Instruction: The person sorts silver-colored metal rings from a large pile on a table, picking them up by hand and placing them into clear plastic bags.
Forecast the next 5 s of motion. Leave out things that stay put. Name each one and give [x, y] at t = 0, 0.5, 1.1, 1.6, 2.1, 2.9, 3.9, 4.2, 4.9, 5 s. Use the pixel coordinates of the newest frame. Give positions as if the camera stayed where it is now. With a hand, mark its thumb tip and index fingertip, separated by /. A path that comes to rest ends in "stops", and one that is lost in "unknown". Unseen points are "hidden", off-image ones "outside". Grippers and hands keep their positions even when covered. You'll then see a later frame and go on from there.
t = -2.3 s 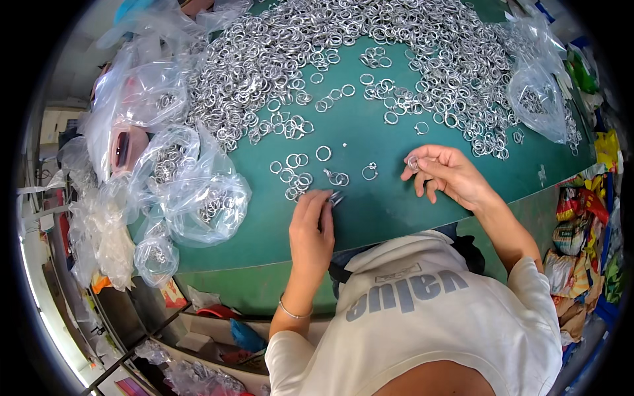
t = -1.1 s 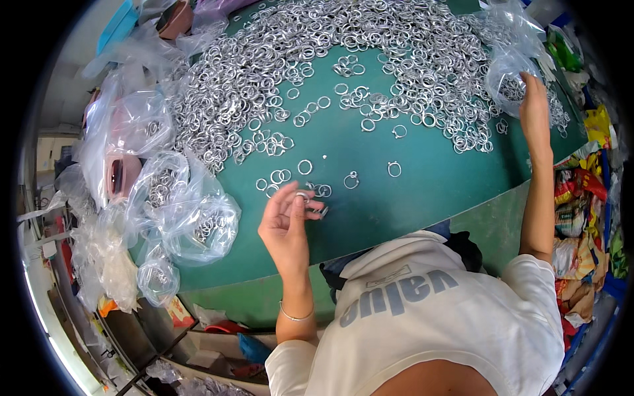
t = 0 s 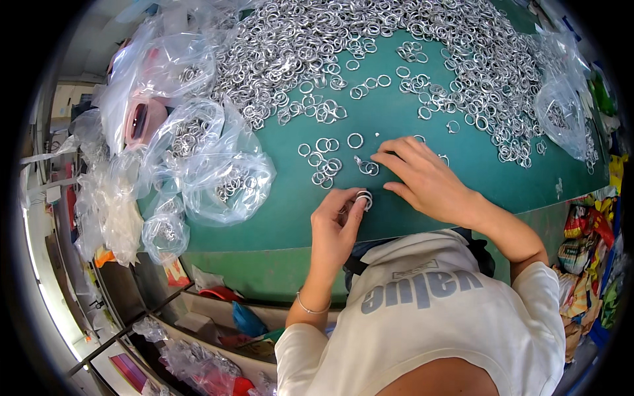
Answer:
bunch of silver rings: hidden hidden hidden hidden hidden hidden [515, 134] [521, 122] [490, 95] [482, 71]
left hand: [358, 202]/[356, 188] [371, 203]/[362, 182] [332, 134]/[318, 110] [336, 140]/[322, 115] [381, 93]/[370, 67] [419, 105]/[423, 83] [467, 122]/[469, 105] [463, 134]/[466, 118] [437, 82]/[438, 71] [438, 84]/[441, 74]
right hand: [394, 179]/[381, 158] [370, 191]/[359, 184] [345, 119]/[348, 101] [446, 88]/[442, 85] [446, 143]/[432, 112] [473, 138]/[466, 122] [517, 117]/[504, 119] [511, 112]/[502, 106] [476, 103]/[473, 95] [471, 79]/[473, 71]

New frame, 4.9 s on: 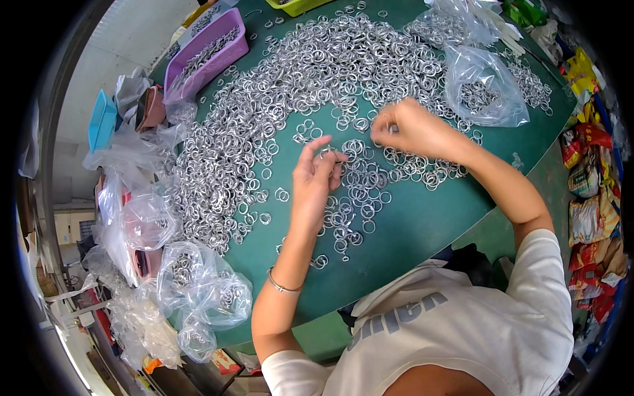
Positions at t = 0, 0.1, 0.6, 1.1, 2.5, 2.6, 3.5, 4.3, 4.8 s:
bunch of silver rings: [392, 129] [377, 105] [389, 119] [377, 126] [384, 184] [389, 187] [400, 204] [393, 210] [393, 185]
small bunch of silver rings: [325, 155] [327, 150] [320, 151] [313, 153] [349, 210] [350, 210] [351, 234] [344, 243] [323, 231]
left hand: [333, 154]/[333, 139] [339, 151]/[340, 137] [342, 108]/[338, 103] [323, 147]/[325, 149] [360, 214]/[349, 200] [361, 217]/[352, 202] [366, 237]/[357, 220] [355, 246]/[351, 230] [326, 231]/[323, 206]
right hand: [380, 148]/[375, 139] [370, 122]/[371, 111] [381, 126]/[381, 118] [368, 133]/[362, 121] [373, 197]/[369, 183] [373, 204]/[367, 191] [382, 223]/[379, 212] [364, 232]/[373, 234] [377, 168]/[364, 177]

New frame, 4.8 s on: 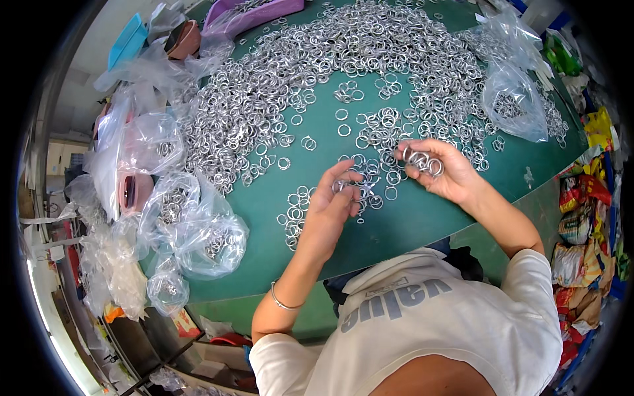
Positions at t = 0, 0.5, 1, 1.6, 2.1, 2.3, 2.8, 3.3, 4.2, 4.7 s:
bunch of silver rings: [421, 161] [402, 182] [373, 191] [172, 203] [172, 203] [172, 203] [172, 203] [172, 203] hidden hidden
small bunch of silver rings: [347, 186] [387, 181] hidden hidden hidden hidden hidden hidden hidden hidden
tangled cluster of silver rings: hidden hidden hidden hidden hidden hidden hidden hidden [398, 215] [388, 232]
left hand: [352, 186]/[352, 162] [387, 186]/[393, 144] [258, 248]/[250, 235] [243, 270]/[231, 247] [273, 236]/[267, 219] [270, 218]/[271, 203] [266, 202]/[263, 189] [370, 161]/[367, 129] [393, 224]/[396, 208] [388, 237]/[388, 221]
right hand: [414, 138]/[398, 144] [404, 150]/[380, 157] [353, 170]/[342, 185] [168, 207]/[172, 194] [390, 209]/[364, 192] [408, 205]/[390, 188] [371, 199]/[363, 187] [397, 137]/[386, 116] [409, 216]/[415, 212] [399, 233]/[404, 227]

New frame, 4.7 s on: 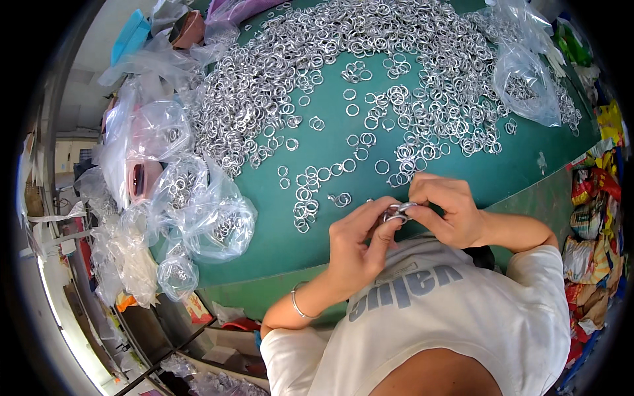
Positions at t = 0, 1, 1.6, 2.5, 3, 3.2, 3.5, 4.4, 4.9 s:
tangled cluster of silver rings: [397, 212] [393, 216] [389, 216] [382, 223] [386, 234] [385, 222] [390, 221] hidden hidden
left hand: [397, 217]/[397, 201] [379, 219]/[392, 204] [389, 227]/[390, 200] [392, 230]/[380, 201] [395, 240]/[388, 220] [381, 233]/[382, 213] [386, 227]/[390, 205] [370, 200]/[370, 171] [399, 178]/[397, 140]
right hand: [408, 213]/[413, 207] [406, 219]/[414, 217] [401, 213]/[400, 211] [395, 215]/[410, 222] [396, 230]/[413, 233] [397, 222]/[410, 220] [408, 221]/[409, 212] [556, 115]/[551, 117] [545, 106]/[550, 93]

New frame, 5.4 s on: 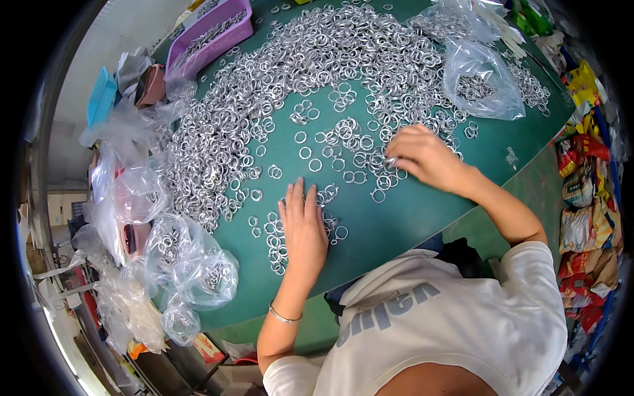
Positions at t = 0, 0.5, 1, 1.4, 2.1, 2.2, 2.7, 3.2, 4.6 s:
handful of silver rings: [392, 161] [422, 126] [383, 157] [401, 122] [376, 129] [372, 130] hidden hidden [379, 88]
small handful of silver rings: hidden hidden [297, 183] hidden hidden hidden [286, 148] [290, 124] [279, 158]
left hand: [316, 209]/[313, 184] [339, 167]/[337, 147] [292, 188]/[297, 167] [347, 166]/[345, 148] [334, 145]/[332, 128] [337, 150]/[334, 135] [278, 134]/[294, 134] [290, 126]/[285, 121] [294, 154]/[293, 150]
right hand: [397, 165]/[394, 158] [426, 128]/[414, 123] [393, 168]/[394, 161] [401, 119]/[387, 123] [367, 152]/[364, 145] [366, 138]/[366, 134] [319, 119]/[326, 110] [326, 121]/[332, 113] [367, 75]/[365, 85]

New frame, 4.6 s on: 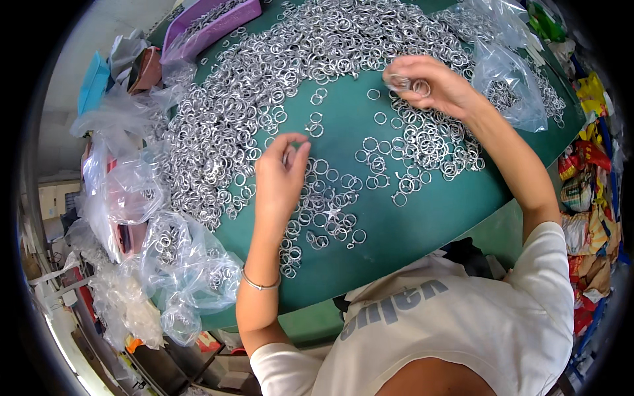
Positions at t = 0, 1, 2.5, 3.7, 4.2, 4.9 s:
handful of silver rings: [410, 86] [410, 187] hidden hidden [480, 108] [456, 102]
small handful of silver rings: [291, 153] hidden hidden [362, 153] [395, 124] [368, 144]
left hand: [308, 149]/[306, 145] [361, 143]/[353, 136] [380, 184]/[372, 164] [363, 146]/[370, 131] [400, 123]/[393, 124] [372, 124]/[374, 134]
right hand: [398, 70]/[395, 80] [414, 188]/[416, 182] [448, 155]/[438, 145] [420, 124]/[424, 123] [480, 87]/[473, 91] [435, 102]/[430, 101]

